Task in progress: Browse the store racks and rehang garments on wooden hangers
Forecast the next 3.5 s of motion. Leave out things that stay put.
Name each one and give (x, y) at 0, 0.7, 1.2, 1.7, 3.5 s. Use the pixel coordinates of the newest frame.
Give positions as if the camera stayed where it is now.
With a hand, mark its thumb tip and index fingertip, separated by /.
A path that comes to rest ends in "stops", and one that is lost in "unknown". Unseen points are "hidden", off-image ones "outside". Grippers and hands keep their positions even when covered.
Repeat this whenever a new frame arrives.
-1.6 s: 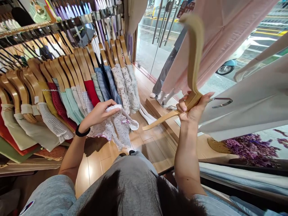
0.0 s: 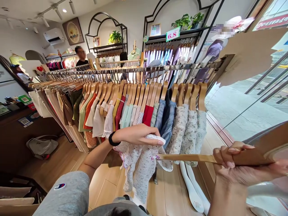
wooden hanger: (254, 155) (251, 157) (238, 151) (228, 147) (204, 153)
left hand: (163, 145)/(158, 143) (166, 143)/(160, 142) (165, 146)/(159, 142) (163, 142)/(157, 139) (166, 137)/(163, 134)
right hand: outside/(239, 149) (284, 158)/(234, 149) unknown

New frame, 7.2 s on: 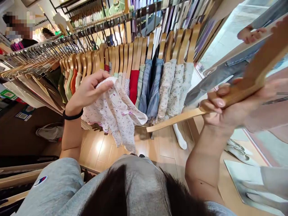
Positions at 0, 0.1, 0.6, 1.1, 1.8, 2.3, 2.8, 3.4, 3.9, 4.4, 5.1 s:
white floral top with pink bows: (115, 113) (116, 112) (120, 116) (122, 119) (144, 128) (148, 131) (148, 132) (134, 133) (135, 134) (143, 147) (141, 148)
wooden hanger: (248, 87) (257, 81) (163, 98) (160, 108) (188, 106) (198, 109) (186, 118) (238, 121) (237, 150) (171, 124) (171, 127)
left hand: (115, 82)/(113, 85) (119, 82)/(116, 86) (114, 78)/(114, 82) (103, 84)/(106, 90) (125, 105)/(126, 105) (134, 108)/(131, 109) (141, 113)/(144, 109) (144, 122)/(135, 125) (143, 119)/(137, 121) (162, 142)/(154, 138) (154, 139)/(147, 141)
right hand: (280, 84)/(231, 81) outside/(244, 73) (176, 90)/(159, 93) (160, 104)/(154, 103) (174, 104)/(171, 109) (193, 107)/(184, 110) (185, 112)/(181, 115) (258, 123)/(267, 99) (232, 142)/(246, 136) (174, 116)/(184, 117) (199, 106)/(191, 109)

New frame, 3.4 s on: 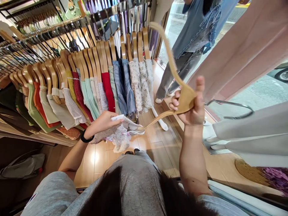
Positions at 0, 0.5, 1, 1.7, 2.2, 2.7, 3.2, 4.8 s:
white floral top with pink bows: (118, 133) (119, 134) (130, 142) (129, 144) (129, 142) (126, 140) (117, 127) (124, 122)
wooden hanger: (185, 99) (192, 120) (147, 114) (147, 117) (148, 124) (155, 112) (186, 93) (153, 93)
left hand: (124, 120)/(118, 124) (123, 117)/(119, 120) (144, 132)/(138, 131) (138, 132)/(133, 136) (136, 137)/(125, 134) (134, 120)/(124, 125) (121, 111)/(117, 109) (87, 98)/(84, 100)
right hand: (195, 97)/(196, 79) (188, 115)/(195, 108) (147, 107)/(155, 105) (161, 94)/(158, 98) (166, 100)/(159, 101) (152, 117)/(154, 118) (196, 92)/(176, 100) (145, 96)/(147, 96)

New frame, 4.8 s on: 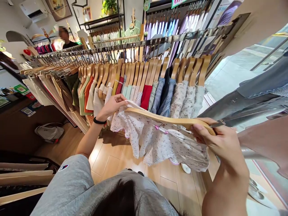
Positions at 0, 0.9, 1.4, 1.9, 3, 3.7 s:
white floral top with pink bows: (155, 139) (163, 146) (164, 157) (139, 151) (142, 145) (169, 157)
wooden hanger: (202, 125) (205, 131) (193, 133) hidden (143, 119) (180, 147)
left hand: (129, 103)/(125, 103) (124, 111)/(124, 112) (119, 120)/(122, 117) (122, 122)/(124, 122) (124, 126)/(121, 123) (158, 152)/(151, 147)
right hand: (192, 124)/(192, 125) (195, 130)/(211, 147) (183, 130)/(185, 135) unknown

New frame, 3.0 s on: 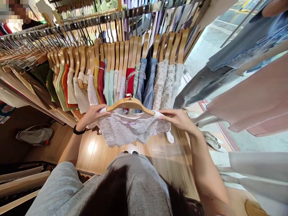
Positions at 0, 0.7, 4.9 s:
white floral top with pink bows: (131, 128) (155, 134) (155, 94)
wooden hanger: (130, 103) (163, 124) (165, 47)
left hand: (111, 113)/(109, 112) (145, 131)/(139, 129) (148, 78)/(152, 60)
right hand: (158, 118)/(154, 114) (155, 121)/(150, 120) (166, 28)/(155, 47)

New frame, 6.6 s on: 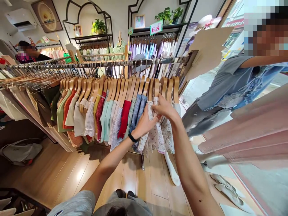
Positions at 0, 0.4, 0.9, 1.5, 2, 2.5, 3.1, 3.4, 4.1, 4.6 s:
white floral top with pink bows: (156, 132) (155, 131) (154, 123) (151, 110) (151, 110) (151, 110) (151, 110) (151, 110) hidden hidden
right hand: (153, 106)/(154, 98) (155, 63)/(155, 56) unknown

